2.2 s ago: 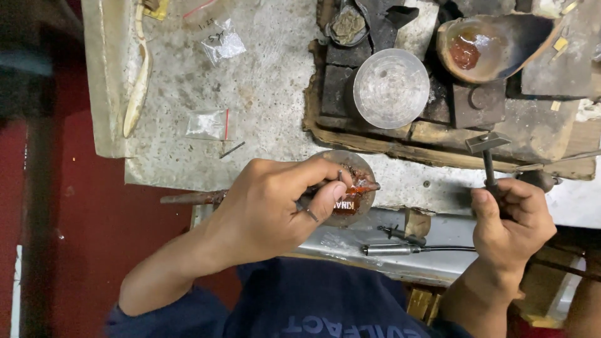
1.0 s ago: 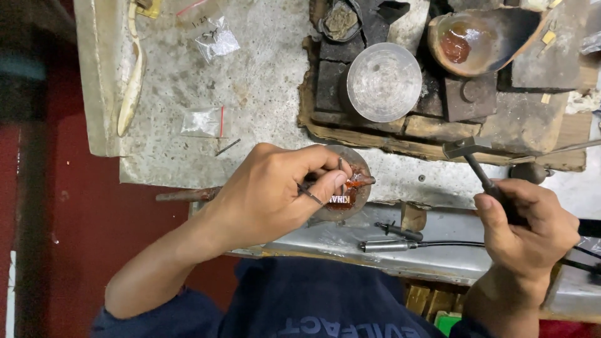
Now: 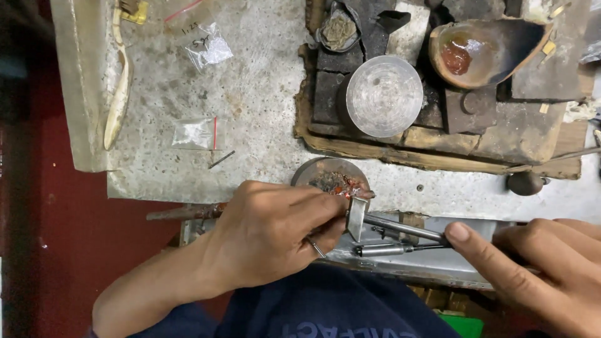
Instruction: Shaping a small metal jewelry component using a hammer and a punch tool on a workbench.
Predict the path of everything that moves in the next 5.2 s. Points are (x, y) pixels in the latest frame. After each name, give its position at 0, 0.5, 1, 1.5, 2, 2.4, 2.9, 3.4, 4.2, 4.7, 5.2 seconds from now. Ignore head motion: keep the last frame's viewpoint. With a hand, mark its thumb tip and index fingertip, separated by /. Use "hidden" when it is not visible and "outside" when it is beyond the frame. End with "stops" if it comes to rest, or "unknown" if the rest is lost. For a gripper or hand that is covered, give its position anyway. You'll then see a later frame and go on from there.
small steel hammer with black grip: (399, 228) (394, 163) (391, 173) (398, 237) (402, 234) (472, 209) (467, 199) (438, 158) (418, 232) (422, 246) (476, 228)
long thin steel punch: (316, 248) (316, 217) (318, 228) (326, 260) (330, 261) (324, 207) (323, 203) (324, 209) (334, 257) (339, 264) (316, 211)
left hand: (340, 217)/(338, 214) (347, 199)/(345, 198) (346, 205)/(327, 212) (345, 219)/(324, 235) (355, 223)/(338, 225) (352, 191)/(347, 196) (353, 192)/(341, 202) (356, 196)/(335, 211) (359, 218)/(355, 217) (358, 212)/(343, 226) (345, 196)/(322, 210)
right hand: (472, 303)/(451, 219) (462, 192)/(434, 139) (465, 211)/(434, 160) (465, 266)/(455, 226) (468, 269)/(468, 232) (518, 253)/(522, 211) (509, 241)/(512, 199) (482, 200)/(472, 159) (484, 275)/(485, 232) (481, 284)/(486, 243) (517, 269)/(523, 224)

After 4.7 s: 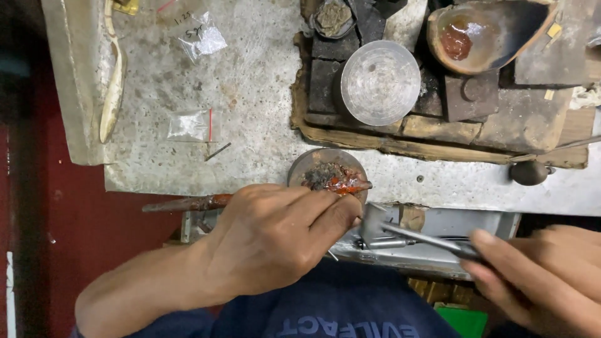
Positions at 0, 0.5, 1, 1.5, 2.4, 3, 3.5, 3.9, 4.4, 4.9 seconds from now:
small steel hammer with black grip: (420, 237) (476, 218) (485, 211) (445, 249) (450, 227) (432, 223) (403, 231) (473, 224) (430, 247) (389, 239)
round block with resin-coated rod and nameplate: (328, 186) (328, 186) (328, 186) (328, 186) (328, 186) (328, 186) (328, 186) (328, 186) (320, 186) (310, 185)
long thin steel punch: (332, 253) (307, 200) (310, 203) (328, 246) (305, 205) (302, 222) (321, 251) (279, 297) hidden hidden
left hand: (351, 200)/(336, 215) (337, 184)/(315, 199) (343, 189)/(329, 197) (354, 209)/(345, 204) (335, 187)/(321, 196) (340, 198)/(329, 198) (340, 205)/(334, 212) (314, 251)/(313, 237) (239, 167)/(255, 166) (259, 122)/(264, 123)
right hand: (480, 274)/(484, 232) (518, 259)/(524, 213) (524, 250)/(531, 211) (487, 274)/(496, 239) (495, 261)/(493, 211) (484, 254)/(482, 210) (469, 271)/(467, 225) (491, 227)/(496, 238) (380, 241)/(394, 251) (354, 264)/(366, 261)

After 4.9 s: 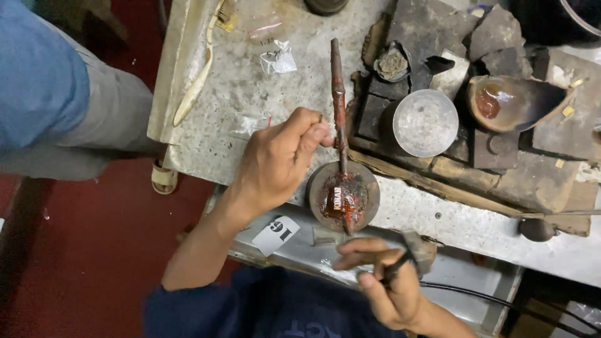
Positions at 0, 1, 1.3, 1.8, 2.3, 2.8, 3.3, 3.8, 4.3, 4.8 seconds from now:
small steel hammer with black grip: (406, 259) (547, 199) (529, 192) (526, 195) (523, 201) (520, 198) (533, 196) (535, 201) (520, 197) (460, 187)
long thin steel punch: hidden (240, 191) (265, 211) (265, 205) (257, 187) (277, 149) stops
short dark steel punch: (266, 152) (266, 152) (266, 152) (266, 152) (274, 160) (229, 174) (300, 180) (329, 176) (329, 173) (344, 173)
left hand: (320, 132)/(319, 135) (265, 176)/(269, 164) (283, 185)/(276, 164) (283, 181)/(277, 160) (280, 175)/(272, 158) (230, 175)/(250, 168) (307, 190)/(318, 179) (329, 182)/(340, 170) (329, 180)/(341, 169) (346, 175)/(355, 174)
right hand: (370, 276)/(380, 277) (502, 212)/(488, 225) (490, 214)/(484, 222) (485, 214)/(481, 222) (483, 215)/(475, 223) (480, 213)/(473, 222) (492, 216)/(484, 223) (495, 219)/(489, 229) (484, 218)/(482, 226) (483, 220)/(478, 197)

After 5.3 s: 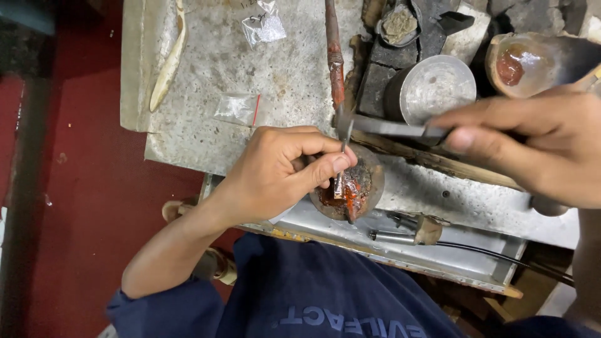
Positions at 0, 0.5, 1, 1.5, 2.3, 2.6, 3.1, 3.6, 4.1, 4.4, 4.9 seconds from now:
small steel hammer with black grip: (393, 129) (396, 170) (410, 222) (421, 214) (434, 186) (430, 184) (427, 184) (401, 145) (399, 194) (401, 217) (407, 224)
short dark steel punch: (343, 155) (339, 175) (350, 199) (347, 195) (337, 163) (337, 162) (339, 162) (343, 157) (342, 178) (341, 175) (339, 172)
left hand: (343, 159)/(354, 157) (346, 182)/(341, 180) (350, 195)/(352, 191) (348, 194)/(349, 182) (338, 171)/(346, 162) (336, 170)/(346, 162) (337, 170)/(347, 164) (343, 169)/(352, 166) (343, 187)/(343, 180) (343, 191)/(340, 192) (342, 191)/(340, 198)
right hand: (459, 131)/(436, 113) (470, 192)/(448, 157) (468, 256)/(468, 211) (474, 244)/(471, 202) (485, 221)/(484, 188) (481, 217)/(479, 186) (476, 216)/(476, 185) (468, 174)/(445, 147) (471, 235)/(453, 183) (460, 250)/(459, 206) (460, 251)/(462, 211)

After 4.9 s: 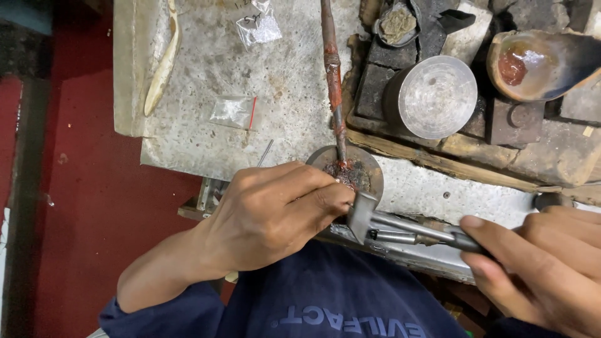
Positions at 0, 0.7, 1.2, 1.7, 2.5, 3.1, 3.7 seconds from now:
small steel hammer with black grip: (409, 226) (443, 185) (434, 173) (392, 133) (402, 214) (430, 201) (434, 188)
short dark steel punch: (339, 174) (337, 169) (341, 170) (344, 155) (346, 195) (338, 169) (338, 168)
left hand: (343, 194)/(340, 201) (339, 179)/(346, 173) (343, 182)/(349, 176) (347, 170)/(344, 178) (346, 198)/(340, 194) (342, 184)/(343, 178) (341, 181)/(341, 176)
right hand: (463, 254)/(466, 213) (495, 223)/(494, 185) (488, 209)/(489, 177) (455, 156)/(442, 136) (464, 251)/(466, 207) (490, 242)/(489, 192) (488, 227)/(490, 189)

